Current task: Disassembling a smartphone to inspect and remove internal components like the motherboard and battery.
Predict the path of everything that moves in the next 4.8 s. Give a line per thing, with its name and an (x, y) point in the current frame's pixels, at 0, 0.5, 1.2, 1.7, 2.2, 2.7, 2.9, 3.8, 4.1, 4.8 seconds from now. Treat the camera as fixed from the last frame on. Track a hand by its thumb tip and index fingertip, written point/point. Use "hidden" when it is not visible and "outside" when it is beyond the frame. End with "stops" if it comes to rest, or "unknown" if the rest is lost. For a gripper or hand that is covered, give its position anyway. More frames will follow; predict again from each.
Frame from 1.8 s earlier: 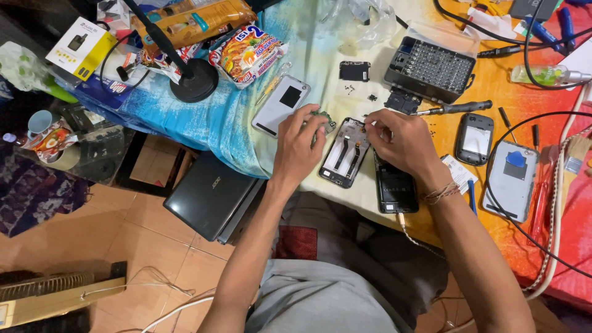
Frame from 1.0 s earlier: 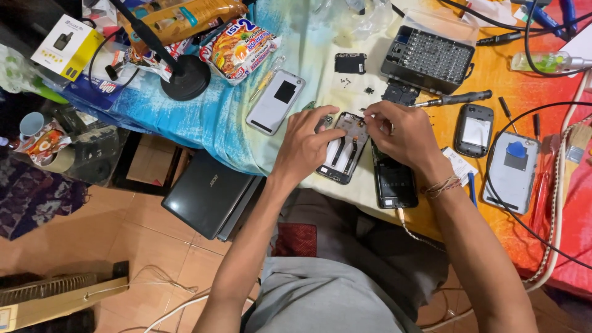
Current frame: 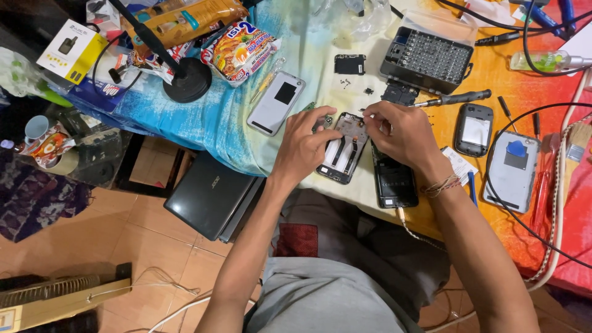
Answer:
left hand: (320, 127)/(339, 139) (333, 133)/(348, 137) (373, 137)/(378, 132) (372, 129)/(377, 124) (345, 114)/(359, 99) (369, 126)/(375, 116) (393, 153)/(395, 132) (399, 202)/(398, 124) (382, 215)/(397, 127) (376, 207)/(384, 138)
right hand: (369, 119)/(366, 115) (376, 115)/(372, 111) (418, 128)/(416, 124) (412, 127)/(410, 127) (407, 120)/(415, 125) (436, 116)/(440, 124) (421, 145)/(437, 151) (420, 139)/(432, 142) (420, 144)/(435, 144) (378, 192)/(418, 159)

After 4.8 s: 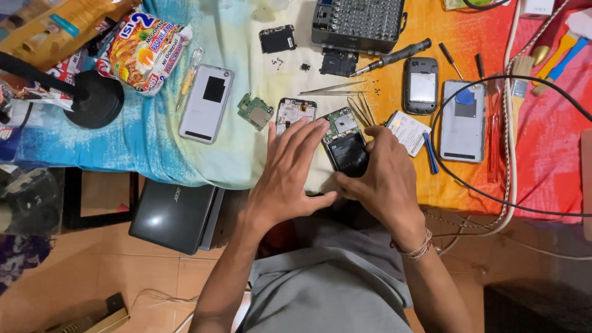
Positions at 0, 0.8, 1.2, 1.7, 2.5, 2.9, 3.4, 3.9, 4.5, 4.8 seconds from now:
black smartphone with exposed back: (348, 146) (344, 141) (370, 144) (393, 136) (397, 137) (397, 137) (396, 137) (391, 138) (374, 132) (352, 128)
white braided charging cable: hidden hidden (404, 214) (399, 223) (401, 222) (402, 223) (402, 223) (398, 228) (373, 213) (360, 215)
left hand: (338, 195)/(327, 123) (334, 189)/(313, 126) (349, 162)/(348, 142) (369, 153)/(357, 117) (370, 153)/(356, 113) (373, 153)/(358, 111) (372, 154)/(359, 113) (366, 151)/(359, 113) (377, 168)/(373, 120) (364, 134)/(356, 162)
right hand: (337, 177)/(370, 132) (330, 168)/(363, 127) (375, 149)/(366, 119) (407, 139)/(376, 141) (414, 135)/(372, 139) (416, 136)/(373, 138) (415, 137)/(375, 142) (404, 144)/(370, 134) (386, 147)/(386, 112) (382, 157)/(380, 136)

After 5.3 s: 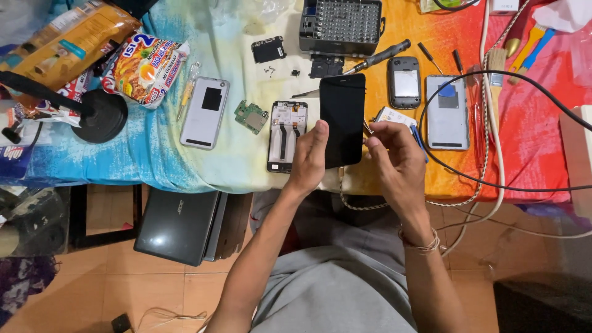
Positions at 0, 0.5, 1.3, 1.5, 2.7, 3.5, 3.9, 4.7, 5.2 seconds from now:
black smartphone with exposed back: (341, 121) (361, 130) (362, 136) stops
white braided charging cable: (356, 208) (353, 215) (339, 211) stops
left hand: (320, 120)/(324, 154) (345, 124)/(335, 155) (347, 123)/(342, 149) (349, 123)/(344, 150) (348, 127)/(345, 150) stops
right hand: (373, 139)/(372, 124) (383, 131)/(373, 137) (379, 138)/(371, 145) (378, 137)/(372, 144) (379, 141)/(374, 151) stops

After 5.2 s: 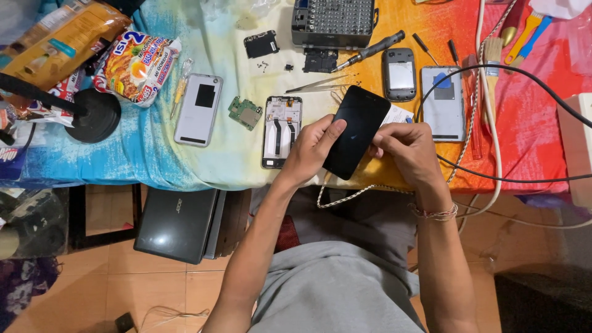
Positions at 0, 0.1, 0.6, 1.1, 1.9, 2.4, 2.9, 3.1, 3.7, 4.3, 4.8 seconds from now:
black smartphone with exposed back: (356, 132) (357, 132) (356, 133) (356, 132) (356, 133) (356, 133) (348, 123) (343, 123) (322, 121) (332, 137) (329, 137)
white braided charging cable: (331, 204) (331, 204) (331, 205) (331, 204) (331, 204) (331, 205) (336, 203) (335, 203) (332, 213) (357, 208) (364, 196)
left hand: (339, 121)/(338, 144) (339, 122)/(338, 144) (339, 121)/(338, 144) (338, 122)/(338, 144) (339, 121)/(337, 144) (340, 121)/(338, 144) (329, 113)/(336, 132) (323, 116)/(332, 132) (312, 129)/(320, 117) (333, 156)/(328, 122) (337, 168)/(323, 138)
right hand: (372, 137)/(370, 149) (373, 136)/(370, 150) (372, 136)/(370, 148) (372, 136)/(369, 148) (372, 136)/(369, 148) (372, 135)/(368, 146) (375, 127)/(364, 125) (370, 130)/(359, 126) (331, 184)/(342, 139) (343, 161)/(340, 141) (351, 158)/(348, 139)

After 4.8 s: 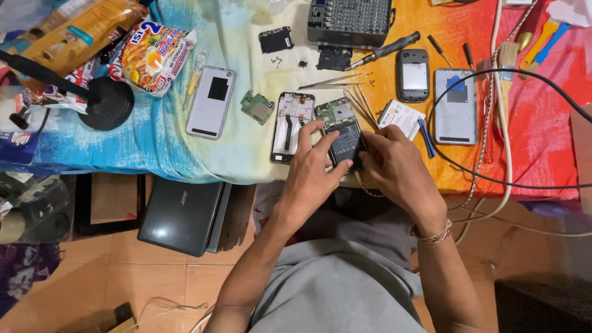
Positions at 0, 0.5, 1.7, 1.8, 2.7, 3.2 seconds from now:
black smartphone with exposed back: (341, 134) (340, 132) (358, 125) stops
left hand: (349, 165)/(336, 135) (339, 134)/(341, 140) (403, 125)/(401, 128) (405, 126)/(404, 130) (455, 90)/(457, 90) (438, 45)/(444, 29)
right hand: (363, 156)/(361, 137) (355, 141)/(356, 140) (424, 128)/(415, 125) (428, 129)/(418, 125) (479, 83)/(482, 66) (477, 13)/outside

